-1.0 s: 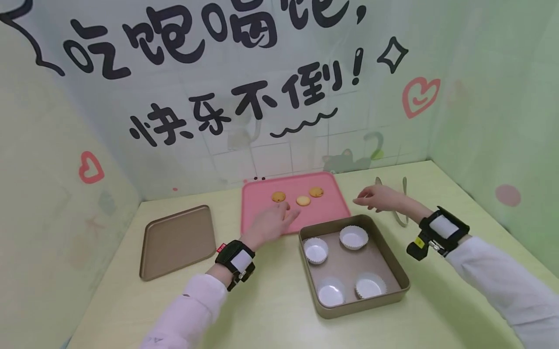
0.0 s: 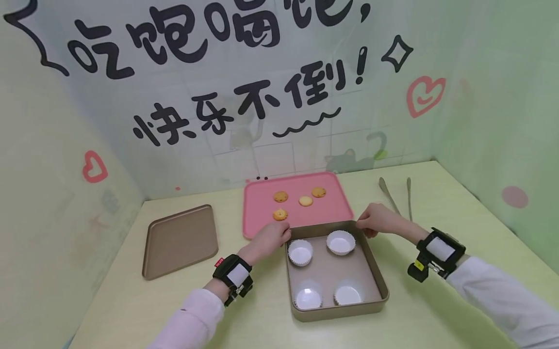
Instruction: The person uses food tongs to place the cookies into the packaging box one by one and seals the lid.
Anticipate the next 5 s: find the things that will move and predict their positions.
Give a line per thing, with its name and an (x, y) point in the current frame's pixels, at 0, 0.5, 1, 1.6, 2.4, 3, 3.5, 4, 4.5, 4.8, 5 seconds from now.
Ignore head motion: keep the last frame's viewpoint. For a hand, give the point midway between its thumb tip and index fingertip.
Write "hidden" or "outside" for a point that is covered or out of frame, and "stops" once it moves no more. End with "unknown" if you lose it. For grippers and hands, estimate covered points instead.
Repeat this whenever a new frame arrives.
square metal box with paper liners: (335, 270) (316, 268) (309, 267) stops
metal food tongs: (401, 202) (401, 202) (401, 202) (401, 202) (398, 198) (376, 182) (335, 188) (327, 194) (326, 194) (325, 191) (318, 191)
left hand: (285, 232) (270, 231) (264, 230) (264, 236) (263, 244) stops
right hand: (354, 227) (338, 226) (331, 224) (359, 199) (390, 206) (375, 192) (339, 195) (333, 202) (331, 202) (331, 198) (326, 197)

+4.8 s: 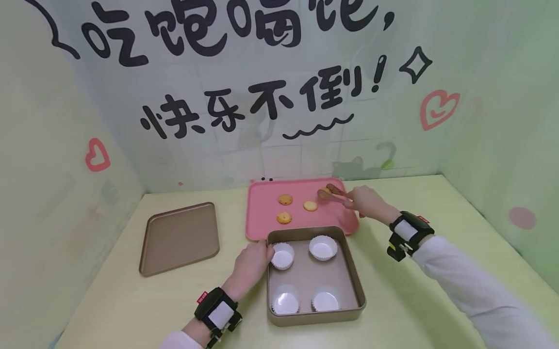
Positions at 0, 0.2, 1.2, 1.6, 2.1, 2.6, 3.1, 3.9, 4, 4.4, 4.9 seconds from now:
metal food tongs: (340, 197) (336, 197) (304, 250) (316, 236) (328, 207) (328, 204) (329, 204) (350, 233) (351, 238) (350, 245) (341, 241)
golden chip cookie: (326, 192) (318, 190) (281, 258) stops
pale plain cookie: (310, 206) (310, 206) (310, 206) (310, 206) (310, 206) (311, 204) (313, 203) (321, 233) (323, 237) (324, 248) (322, 253)
right hand: (340, 204) (335, 203) (312, 254) (323, 244) (332, 214) (331, 211) (331, 211) (353, 239) (353, 242) (346, 245) (346, 244)

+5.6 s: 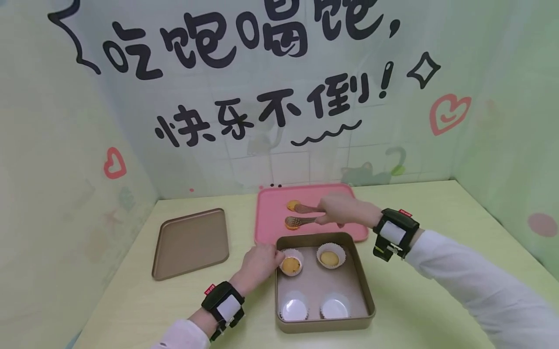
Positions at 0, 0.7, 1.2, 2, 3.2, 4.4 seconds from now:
metal food tongs: (314, 215) (310, 219) (311, 212) (326, 274) (317, 273) (314, 203)
yellow swirl cookie: (293, 225) (294, 223) (294, 212) (295, 281) (294, 306) (294, 306)
right hand: (317, 220) (313, 223) (316, 219) (338, 274) (330, 273) (318, 210)

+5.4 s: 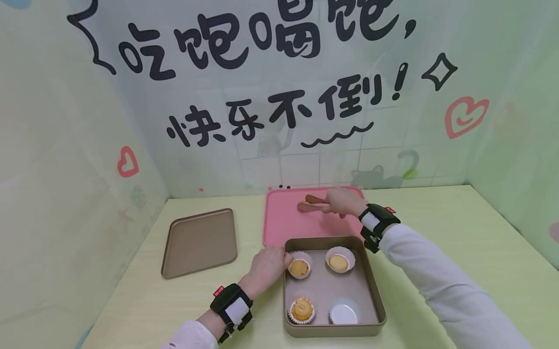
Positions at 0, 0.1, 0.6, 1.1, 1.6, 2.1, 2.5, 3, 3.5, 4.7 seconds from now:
metal food tongs: (321, 205) (320, 205) (321, 204) (334, 206) (363, 250) (380, 293) (376, 302) (376, 257) (403, 202) (403, 210)
golden chip cookie: (304, 205) (304, 205) (306, 204) (314, 204) (330, 250) (345, 299) (346, 311) stops
right hand: (320, 211) (320, 211) (322, 211) (340, 213) (367, 252) (390, 289) (387, 296) (384, 262) (396, 213) (395, 222)

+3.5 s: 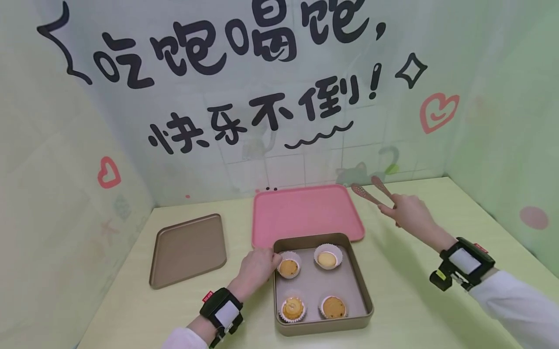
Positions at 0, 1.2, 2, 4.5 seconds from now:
square metal lid: (188, 250) (188, 250) (188, 250) (196, 235)
metal food tongs: (380, 197) (382, 205) (393, 206) (393, 206)
left hand: (271, 257) (271, 258) (271, 258) (163, 261)
right hand: (377, 208) (379, 217) (367, 219) (348, 251)

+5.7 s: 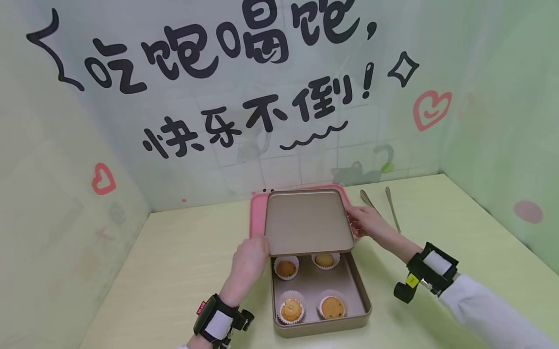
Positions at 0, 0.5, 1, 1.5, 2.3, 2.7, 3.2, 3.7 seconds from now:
square metal lid: (308, 222) (308, 223) (305, 192) (309, 217) (313, 263) (315, 271) (315, 275) hidden
left hand: (260, 245) (265, 228) (261, 204) (268, 211) (272, 251) (274, 261) (275, 266) unknown
right hand: (338, 213) (339, 215) (339, 194) (339, 202) (335, 247) (337, 257) (337, 261) unknown

